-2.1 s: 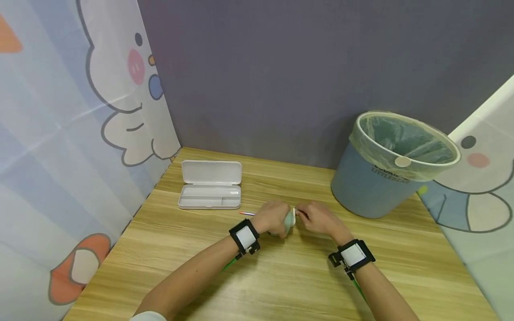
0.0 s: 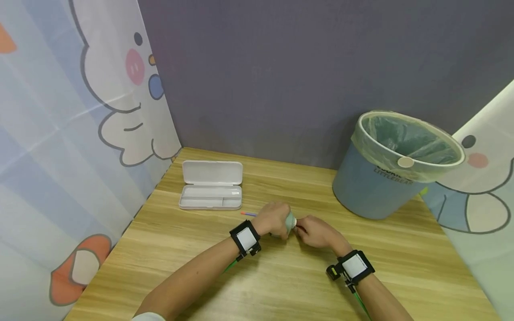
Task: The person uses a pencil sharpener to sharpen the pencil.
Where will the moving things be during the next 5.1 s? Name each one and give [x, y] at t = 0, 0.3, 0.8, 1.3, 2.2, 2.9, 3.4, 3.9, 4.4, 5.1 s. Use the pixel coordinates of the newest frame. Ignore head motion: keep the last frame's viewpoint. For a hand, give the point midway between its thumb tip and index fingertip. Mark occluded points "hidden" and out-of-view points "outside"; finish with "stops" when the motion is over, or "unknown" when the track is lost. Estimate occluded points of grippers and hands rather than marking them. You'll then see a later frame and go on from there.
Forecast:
right hand: [297, 236] [297, 239] [295, 244] [296, 244] [298, 247] [299, 246] [300, 242] [301, 239] [301, 233] [302, 226]

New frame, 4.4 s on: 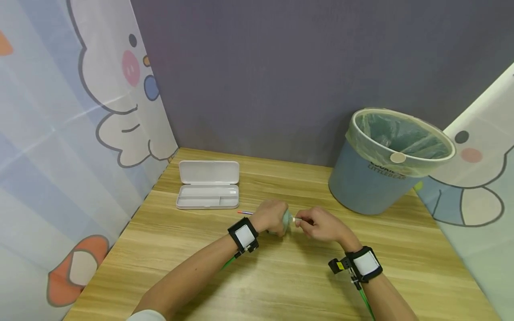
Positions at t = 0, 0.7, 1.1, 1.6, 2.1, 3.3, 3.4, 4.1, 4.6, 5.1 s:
right hand: [298, 230] [298, 223] [300, 219] [299, 217] [298, 215] [294, 222] [294, 223] [294, 235] [293, 239] [293, 242]

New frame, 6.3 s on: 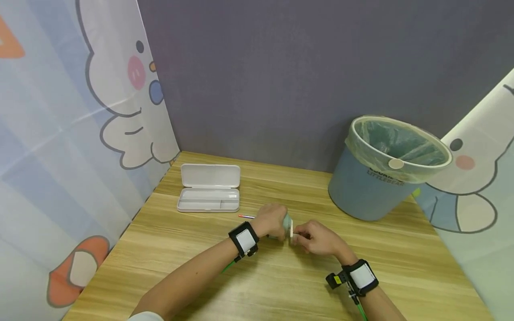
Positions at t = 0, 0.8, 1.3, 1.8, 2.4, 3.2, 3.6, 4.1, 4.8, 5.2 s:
white crank handle of the green pencil sharpener: [292, 230] [293, 229] [294, 225] [295, 221] [295, 217] [292, 215] [292, 216] [291, 220] stops
right hand: [296, 247] [295, 240] [296, 233] [297, 228] [298, 225] [297, 220] [297, 220] [295, 226] [296, 232] [295, 236]

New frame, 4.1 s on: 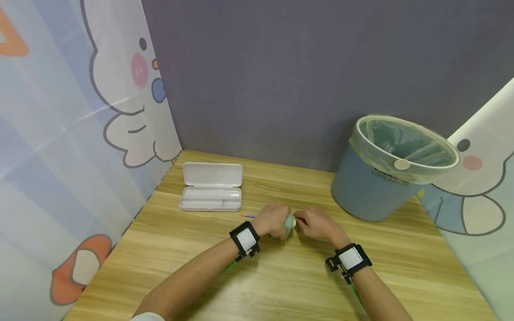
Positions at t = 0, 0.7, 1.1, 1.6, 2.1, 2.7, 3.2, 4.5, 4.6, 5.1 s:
right hand: [298, 227] [299, 232] [297, 236] [297, 239] [296, 243] [297, 246] [296, 248] [302, 241] [302, 240] [301, 235]

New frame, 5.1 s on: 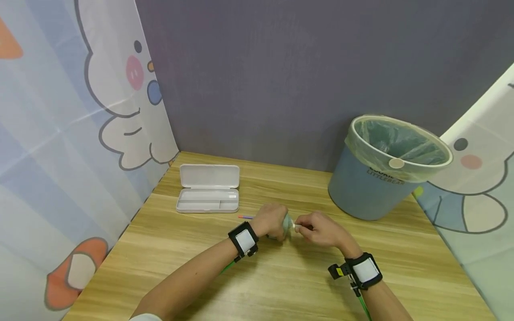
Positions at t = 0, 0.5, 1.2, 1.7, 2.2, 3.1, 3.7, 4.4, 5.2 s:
white crank handle of the green pencil sharpener: [293, 226] [294, 220] [294, 217] [294, 215] [292, 215] [291, 221] [292, 222] [292, 224] [291, 227]
right hand: [298, 235] [297, 229] [302, 225] [300, 222] [298, 220] [297, 227] [298, 229] [295, 236] [295, 243]

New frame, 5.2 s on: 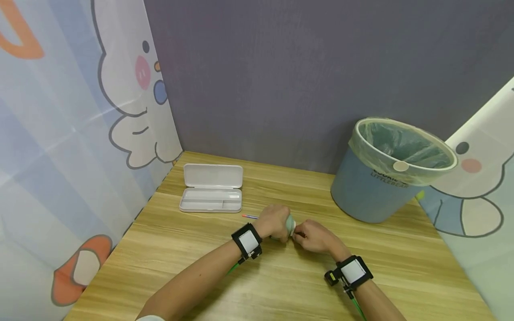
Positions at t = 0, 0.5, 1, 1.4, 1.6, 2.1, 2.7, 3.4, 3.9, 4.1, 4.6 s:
white crank handle of the green pencil sharpener: [294, 228] [294, 230] [293, 231] [294, 231] [295, 231] [295, 231] [296, 228] [297, 225] [297, 221] stops
right hand: [298, 244] [299, 247] [297, 249] [300, 247] [302, 245] [301, 242] [302, 239] [303, 236] [304, 230] [303, 230] [301, 226]

